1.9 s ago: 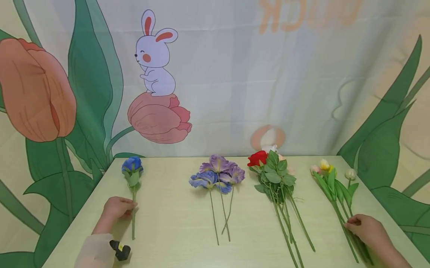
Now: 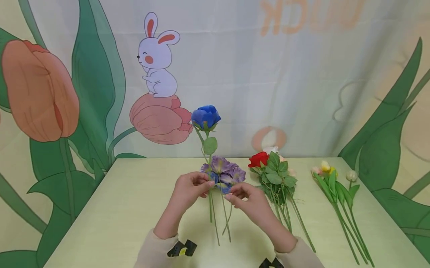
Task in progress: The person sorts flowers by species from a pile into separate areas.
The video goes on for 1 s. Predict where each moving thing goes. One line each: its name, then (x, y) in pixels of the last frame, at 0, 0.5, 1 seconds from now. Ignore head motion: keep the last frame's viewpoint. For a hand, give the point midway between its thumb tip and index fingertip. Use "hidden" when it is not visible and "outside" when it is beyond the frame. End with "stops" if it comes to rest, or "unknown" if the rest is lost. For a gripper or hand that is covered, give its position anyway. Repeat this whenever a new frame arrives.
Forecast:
blue rose: (209, 147) (223, 153) (252, 164)
left hand: (212, 179) (227, 183) (209, 186)
right hand: (228, 189) (224, 193) (252, 200)

